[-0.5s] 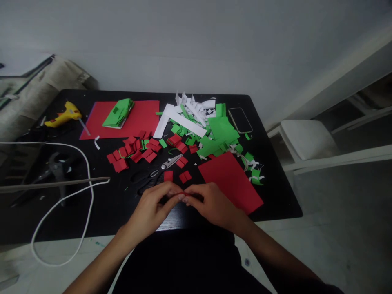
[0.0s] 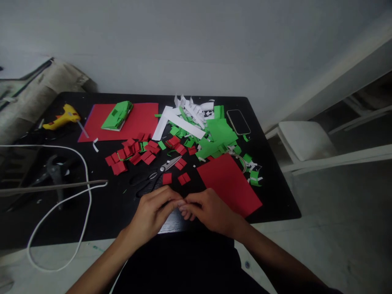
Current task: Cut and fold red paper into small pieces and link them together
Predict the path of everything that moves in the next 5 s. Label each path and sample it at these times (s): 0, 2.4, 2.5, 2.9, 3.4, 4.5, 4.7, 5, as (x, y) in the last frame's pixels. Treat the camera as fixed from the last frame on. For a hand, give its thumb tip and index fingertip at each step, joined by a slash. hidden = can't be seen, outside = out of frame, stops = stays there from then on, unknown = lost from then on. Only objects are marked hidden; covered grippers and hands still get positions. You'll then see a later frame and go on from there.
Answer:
small folded red paper piece: (185, 200) (186, 183) (186, 183) (186, 183) (184, 183) (178, 191) stops
left hand: (180, 202)/(181, 206) (180, 228)/(171, 254) (183, 214)/(186, 252) (179, 184)/(181, 186) (184, 188)/(185, 187) (177, 193)/(183, 190) (177, 194)/(182, 191) (178, 191)/(179, 189)

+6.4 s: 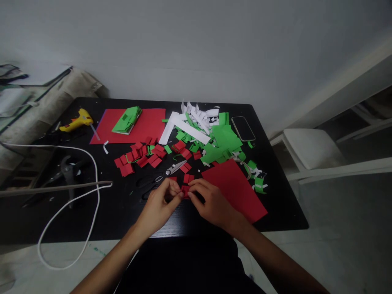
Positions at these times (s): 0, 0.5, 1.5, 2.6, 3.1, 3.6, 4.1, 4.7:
small folded red paper piece: (186, 192) (188, 191) (189, 189) (190, 195) (189, 195) (189, 199) (191, 199) (190, 195)
left hand: (183, 193)/(179, 192) (185, 194)/(180, 193) (182, 191)/(178, 191) (188, 198)/(183, 193) (191, 203)/(192, 189) (191, 208)/(193, 193) (188, 199)/(187, 204) (184, 196)/(186, 200)
right hand: (191, 193)/(188, 195) (191, 196)/(185, 192) (194, 188)/(192, 181) (185, 198)/(191, 192) (187, 199)/(190, 186) (188, 205)/(189, 189) (184, 204)/(188, 190) (184, 199)/(186, 199)

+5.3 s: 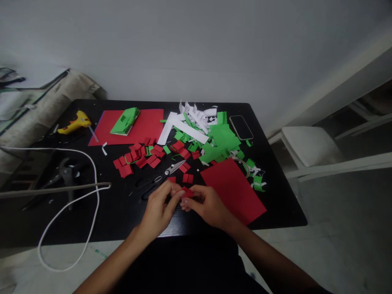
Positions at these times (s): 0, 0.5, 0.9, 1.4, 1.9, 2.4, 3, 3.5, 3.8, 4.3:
small folded red paper piece: (188, 193) (189, 194) (187, 193) (186, 195) (187, 197) (185, 201) (183, 203) (182, 205) (181, 203) (183, 207)
left hand: (181, 191)/(182, 196) (184, 193)/(184, 199) (182, 191)/(180, 197) (184, 192)/(182, 198) (185, 195)/(186, 199) (184, 194)/(186, 200) (184, 193)/(184, 199) (182, 195)/(183, 201) (181, 194)/(182, 199) (184, 196)/(185, 204)
right hand: (180, 200)/(182, 199) (181, 202)/(185, 206) (182, 201)/(185, 207) (184, 198)/(183, 200) (183, 198)/(183, 204) (184, 200)/(183, 207) (185, 199)/(182, 203) (186, 200)/(185, 207) (188, 201)/(187, 208) (185, 203)/(185, 210)

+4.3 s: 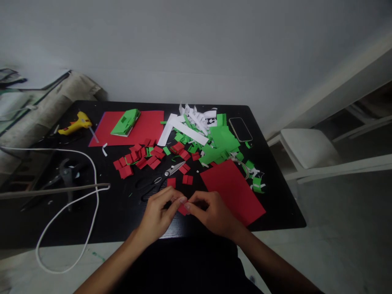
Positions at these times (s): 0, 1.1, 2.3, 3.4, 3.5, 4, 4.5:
small folded red paper piece: (183, 208) (186, 204) (188, 200) stops
right hand: (185, 205)/(185, 211) (184, 204)/(185, 213) (183, 209)/(184, 214) (183, 202)/(185, 212) (183, 202)/(185, 212) (184, 200)/(185, 211) (188, 194)/(187, 203)

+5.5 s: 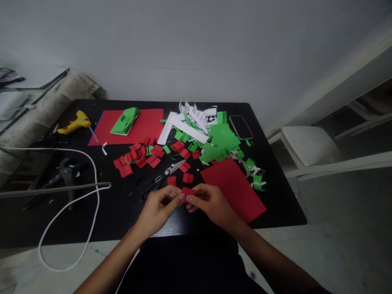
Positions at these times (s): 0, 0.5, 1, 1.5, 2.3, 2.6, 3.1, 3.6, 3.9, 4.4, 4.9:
left hand: (185, 195)/(184, 200) (186, 195)/(182, 200) (186, 196)/(183, 202) (185, 196)/(182, 205) (185, 196)/(182, 205) (183, 196)/(183, 202) (184, 196)/(182, 199) (185, 197)/(183, 201) (185, 198)/(181, 205) (182, 201)/(185, 201) (182, 218)/(192, 203)
right hand: (185, 197)/(189, 197) (186, 195)/(188, 194) (186, 196)/(189, 195) (188, 196)/(190, 187) (188, 197)/(188, 190) (188, 198)/(187, 191) (188, 198)/(187, 189) (189, 196)/(190, 191) (192, 197)/(188, 192) (194, 197)/(189, 198) (194, 207)/(187, 197)

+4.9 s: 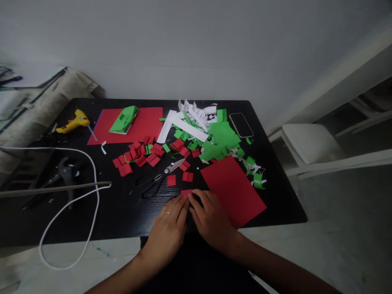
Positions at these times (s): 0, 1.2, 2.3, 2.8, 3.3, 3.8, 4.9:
small folded red paper piece: (187, 194) (185, 193) (189, 193) (189, 193) (189, 194) (191, 201) (191, 202)
left hand: (182, 216)/(192, 201) (185, 210)/(192, 202) (186, 200)/(190, 194) (186, 199)/(190, 194) (185, 198)/(189, 197) (185, 201)/(189, 201) (189, 204)/(191, 203)
right hand: (194, 206)/(187, 196) (193, 207)/(186, 195) (198, 202)/(191, 186) (198, 201)/(191, 186) (198, 201)/(191, 187) (197, 202)/(190, 196) (198, 201)/(192, 200)

